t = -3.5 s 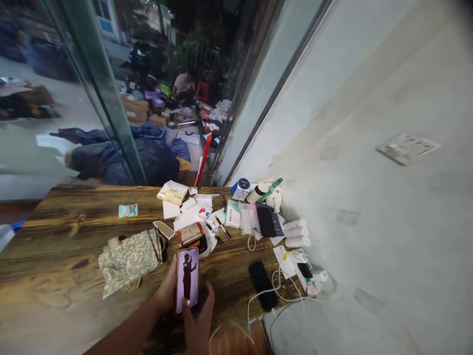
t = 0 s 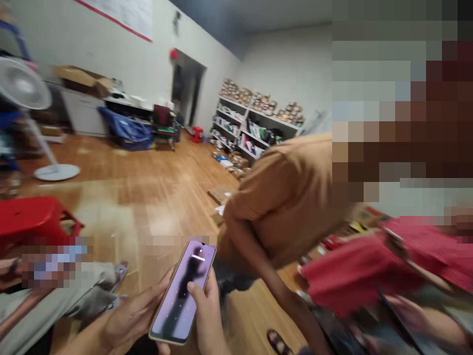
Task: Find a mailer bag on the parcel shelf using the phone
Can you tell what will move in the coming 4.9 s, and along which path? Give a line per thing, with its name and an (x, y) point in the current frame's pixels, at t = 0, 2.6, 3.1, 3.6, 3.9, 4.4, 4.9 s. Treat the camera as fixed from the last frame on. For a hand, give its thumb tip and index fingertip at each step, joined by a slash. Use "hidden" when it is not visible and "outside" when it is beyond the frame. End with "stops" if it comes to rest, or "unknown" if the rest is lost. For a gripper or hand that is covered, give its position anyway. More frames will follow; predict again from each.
smartphone: (184, 292) (208, 127) (208, 128) (207, 130) (203, 126) (200, 126) (205, 123)

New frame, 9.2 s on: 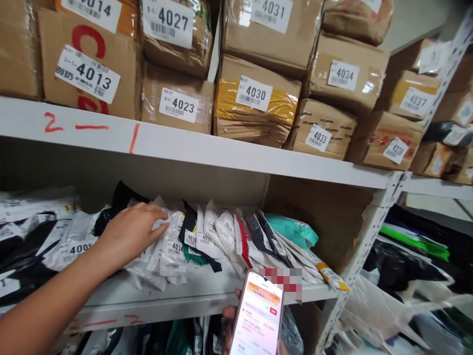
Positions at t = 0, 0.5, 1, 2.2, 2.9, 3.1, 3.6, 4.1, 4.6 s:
smartphone: hidden hidden hidden (282, 292) (289, 287) (292, 284) (304, 283) (306, 283) (298, 282)
long white mailer bag labeled 4041: (232, 242) (232, 242) (244, 258) (230, 244) (240, 250) (239, 250) (238, 236) (233, 250) (225, 268)
left hand: (170, 225)/(167, 221) (227, 221)/(226, 217) (255, 237)/(255, 239) (245, 227)/(242, 233) (254, 228)/(252, 228) (246, 230)/(239, 236) (262, 271)/(259, 256) unknown

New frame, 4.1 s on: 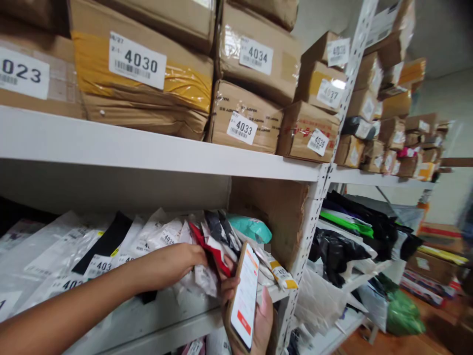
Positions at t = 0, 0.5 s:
long white mailer bag labeled 4041: (179, 264) (165, 290)
right hand: (263, 283)/(240, 263) (254, 287)/(232, 275)

